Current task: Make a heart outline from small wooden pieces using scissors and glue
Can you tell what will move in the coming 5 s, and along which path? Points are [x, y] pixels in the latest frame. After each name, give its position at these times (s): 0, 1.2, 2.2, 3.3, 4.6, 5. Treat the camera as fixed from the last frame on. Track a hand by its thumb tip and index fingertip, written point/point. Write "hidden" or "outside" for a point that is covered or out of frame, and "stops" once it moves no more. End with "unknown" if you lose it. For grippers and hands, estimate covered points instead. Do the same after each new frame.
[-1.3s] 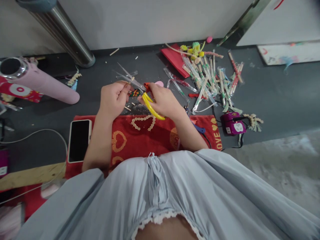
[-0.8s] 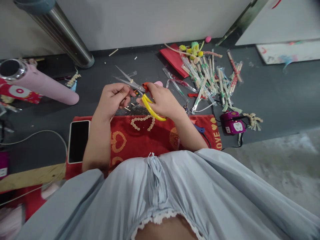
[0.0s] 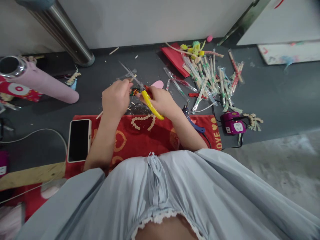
left hand: [131, 84]/[133, 85] [131, 84]/[133, 91] [131, 85]/[134, 87] [128, 83]/[132, 86] [132, 83]/[135, 86] [132, 85]/[134, 94]
right hand: [133, 93]/[146, 98] [134, 95]/[146, 97] [134, 93]/[148, 96] [136, 96]/[146, 93] [136, 92]/[147, 95] [137, 99]/[146, 92]

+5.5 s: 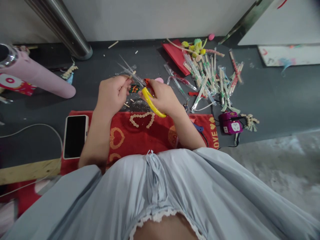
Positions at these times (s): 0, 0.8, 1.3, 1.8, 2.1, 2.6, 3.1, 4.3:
left hand: [131, 80]/[134, 89] [132, 81]/[136, 91] [131, 80]/[135, 89] [131, 79]/[131, 81] [132, 81]/[130, 94] [130, 81]/[130, 91] stops
right hand: [134, 90]/[144, 90] [137, 97]/[145, 87] [134, 92]/[145, 91] [133, 89]/[143, 90] [134, 95]/[143, 90] [133, 92]/[145, 93] [134, 92]/[145, 93] [136, 94]/[147, 93]

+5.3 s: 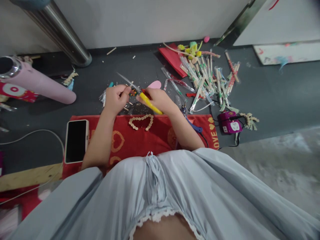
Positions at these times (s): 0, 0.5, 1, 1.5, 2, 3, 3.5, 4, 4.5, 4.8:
scissors with yellow and red handles: [141, 92] [148, 85] [148, 86] [142, 91] [141, 90] [139, 91] [140, 91] [140, 92] [141, 88] [142, 89]
thin wooden stick: [129, 87] [126, 89] [122, 81] [124, 82] [127, 83] [126, 84] [125, 86] [125, 86] [128, 82] [129, 82]
left hand: [132, 87]/[131, 98] [129, 87]/[132, 93] [123, 81]/[127, 83] [126, 83]/[129, 89] [129, 84]/[131, 91] [127, 84]/[130, 92] [129, 83]/[131, 96] [129, 84]/[126, 100] [129, 85]/[129, 86] [129, 86]/[130, 85]
right hand: [133, 96]/[144, 100] [142, 88]/[152, 96] [140, 93]/[151, 93] [132, 100]/[144, 96] [132, 100]/[144, 96] [131, 97]/[144, 97] [129, 101]/[141, 91] [130, 98]/[144, 96] [132, 94]/[146, 98] [132, 95]/[145, 97]

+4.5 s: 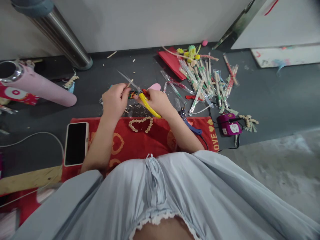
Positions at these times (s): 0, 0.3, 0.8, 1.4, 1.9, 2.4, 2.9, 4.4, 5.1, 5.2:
left hand: [129, 88]/[129, 89] [129, 89]/[129, 88] [128, 91]/[132, 90] [127, 91]/[130, 95] [128, 90]/[130, 97] [129, 88]/[133, 95] [128, 89]/[134, 94] [130, 89]/[128, 101] [130, 90]/[136, 97] [130, 89]/[136, 96]
right hand: [132, 97]/[145, 101] [132, 98]/[145, 99] [131, 101]/[145, 96] [131, 99]/[144, 101] [132, 99]/[144, 97] [131, 103]/[141, 92] [130, 103]/[141, 94] [130, 103]/[142, 92] [131, 101]/[142, 95] [131, 101]/[143, 96]

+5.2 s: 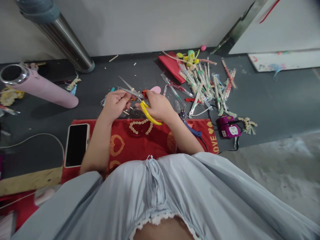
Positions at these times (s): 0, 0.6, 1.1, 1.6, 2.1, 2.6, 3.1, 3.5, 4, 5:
scissors with yellow and red handles: [142, 97] [142, 98] [143, 95] [143, 96] [142, 96] [143, 97] [143, 98] [146, 95] [152, 89] [141, 96]
left hand: [131, 92]/[137, 99] [131, 93]/[129, 107] [132, 92]/[133, 93] [131, 94]/[135, 100] [130, 93]/[130, 103] [131, 94]/[134, 96] [132, 96]/[134, 97] [128, 97]/[131, 98] [125, 100]/[128, 99] [130, 90]/[133, 95]
right hand: [132, 103]/[144, 98] [133, 104]/[144, 100] [133, 101]/[144, 97] [132, 106]/[142, 97] [132, 101]/[143, 98] [133, 103]/[143, 99] [134, 103]/[143, 102] [138, 101]/[150, 99] [151, 77]/[135, 104] [131, 103]/[143, 101]

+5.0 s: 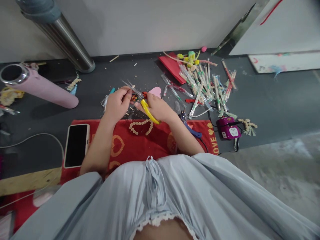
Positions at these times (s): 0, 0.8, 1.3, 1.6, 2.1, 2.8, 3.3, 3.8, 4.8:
left hand: [131, 91]/[133, 95] [130, 92]/[132, 97] [130, 92]/[129, 101] [132, 94]/[132, 104] [130, 94]/[130, 103] [129, 94]/[131, 94] [128, 96]/[131, 100] [127, 95]/[130, 98] [133, 94]/[133, 105]

